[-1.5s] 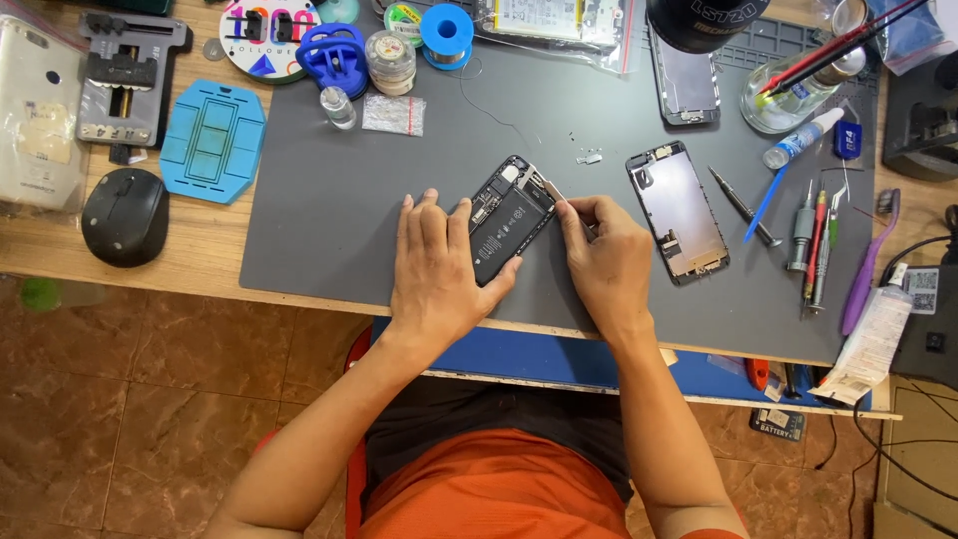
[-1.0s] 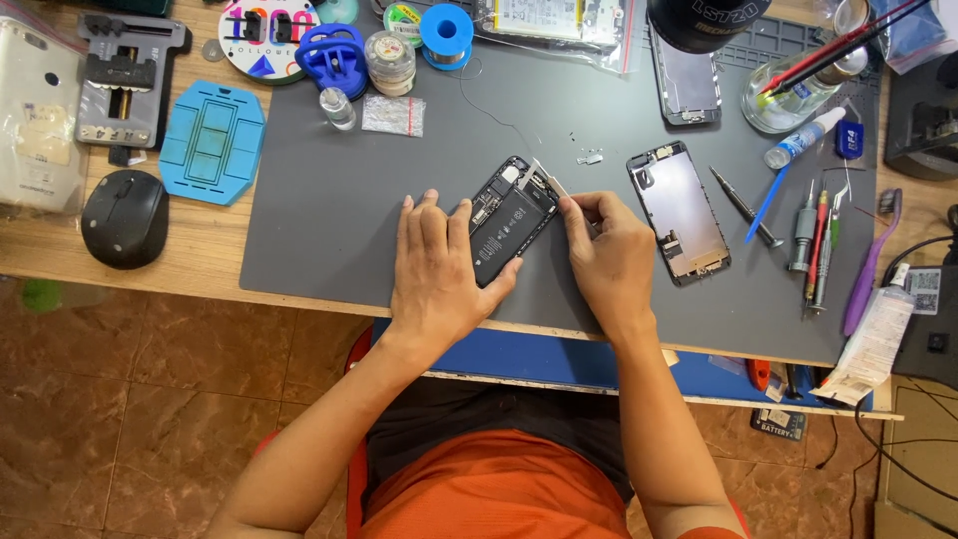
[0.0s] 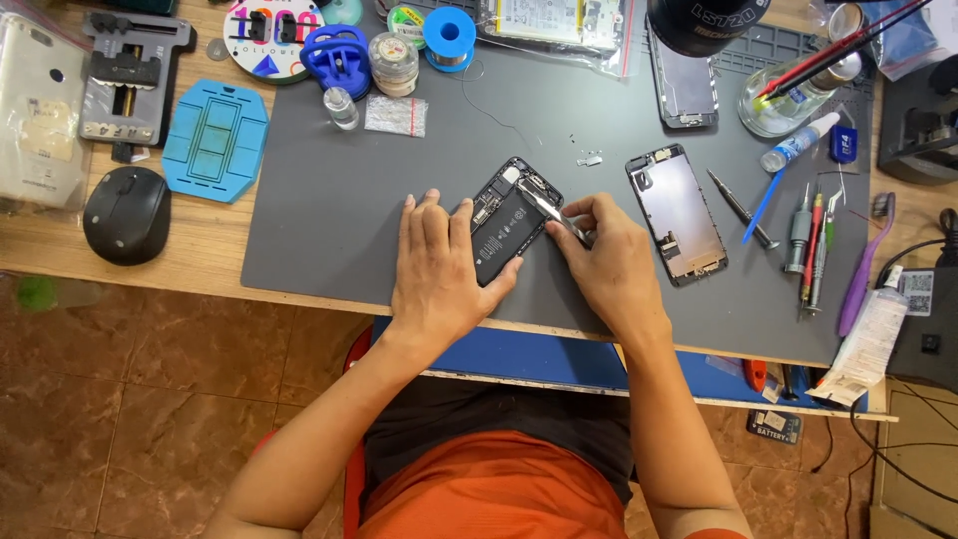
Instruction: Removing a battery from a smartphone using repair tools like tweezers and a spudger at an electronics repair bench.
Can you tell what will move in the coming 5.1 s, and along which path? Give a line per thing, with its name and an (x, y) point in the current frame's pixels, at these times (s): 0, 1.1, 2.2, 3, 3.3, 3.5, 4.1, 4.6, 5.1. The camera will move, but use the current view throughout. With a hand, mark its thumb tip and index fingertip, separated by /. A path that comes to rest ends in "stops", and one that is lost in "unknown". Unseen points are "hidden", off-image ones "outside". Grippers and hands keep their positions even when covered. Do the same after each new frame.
metal tweezers: (554, 216) (566, 184) (550, 210) (562, 192) (566, 183) (567, 180) (556, 212) (554, 214) (563, 198)
right hand: (553, 223)/(567, 216) (573, 192)/(576, 205) (556, 219)/(565, 220) (569, 198)/(571, 208) (574, 192)/(575, 204) (574, 191)/(574, 204) (556, 219)/(568, 217) (557, 219)/(567, 221) (566, 204)/(573, 210)

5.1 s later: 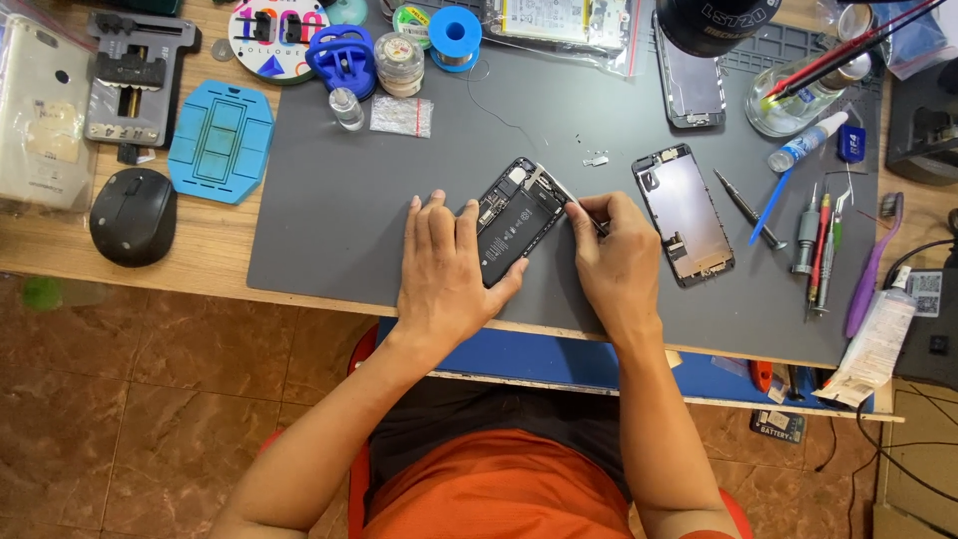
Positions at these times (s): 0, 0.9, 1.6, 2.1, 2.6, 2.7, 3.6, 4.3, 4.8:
left hand: (524, 263)/(470, 206) (524, 264)/(471, 205) (530, 263)/(490, 200) outside/(841, 501) outside (806, 177)/(846, 118) unknown
right hand: (573, 205)/(581, 211) (578, 202)/(582, 213) (563, 218)/(573, 223) (561, 219)/(574, 227) (563, 218)/(576, 225) (564, 220)/(576, 227) (562, 217)/(575, 224) (561, 227)/(571, 216) (566, 210)/(569, 216)

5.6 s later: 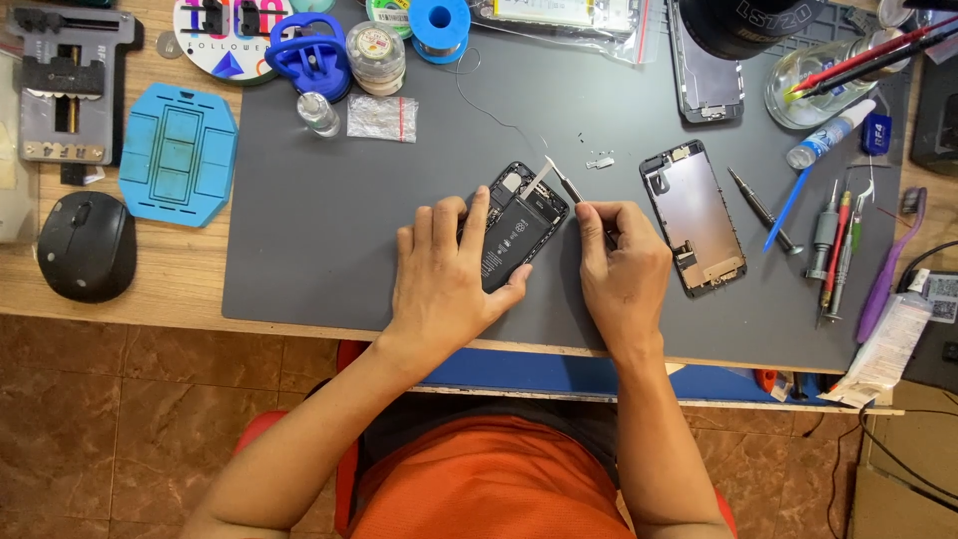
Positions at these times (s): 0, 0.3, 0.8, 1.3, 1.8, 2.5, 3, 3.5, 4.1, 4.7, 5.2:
metal tweezers: (573, 193) (561, 213) (552, 223) (558, 219) (567, 201) (579, 186) (583, 174) (588, 167) (596, 154) (559, 220) (550, 211)
white battery adhesive strip: (536, 180) hidden hidden hidden (529, 183) (539, 174) (541, 169) (544, 166) (548, 160) hidden hidden
right hand: (586, 203)/(584, 217) (576, 213)/(575, 233) (553, 231)/(567, 233) (560, 228)/(569, 232) (571, 209)/(577, 216) (583, 197)/(586, 205) (586, 186)/(591, 196) (593, 179)/(597, 187) (598, 169)/(602, 180) (555, 231)/(571, 221) (566, 216)/(558, 211)

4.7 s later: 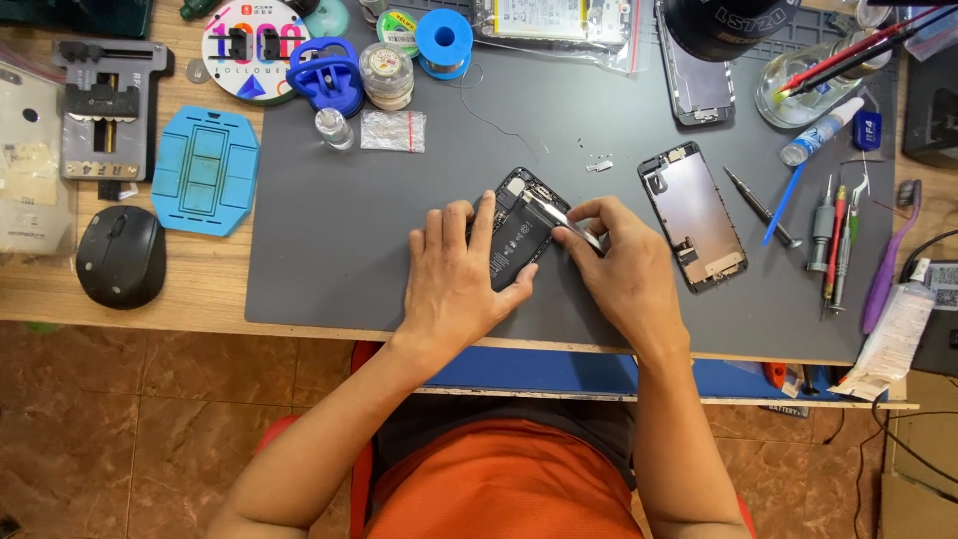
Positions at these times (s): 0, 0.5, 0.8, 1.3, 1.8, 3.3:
metal tweezers: (563, 220) (554, 212) (550, 208) (546, 209) (561, 190) (586, 169)
white battery adhesive strip: hidden hidden hidden hidden (528, 192) (550, 188)
right hand: (559, 231)/(574, 220) (569, 215)/(562, 212) (542, 213)/(550, 199) (521, 204)/(531, 193) (537, 177)/(549, 182) (579, 164)/(583, 171)

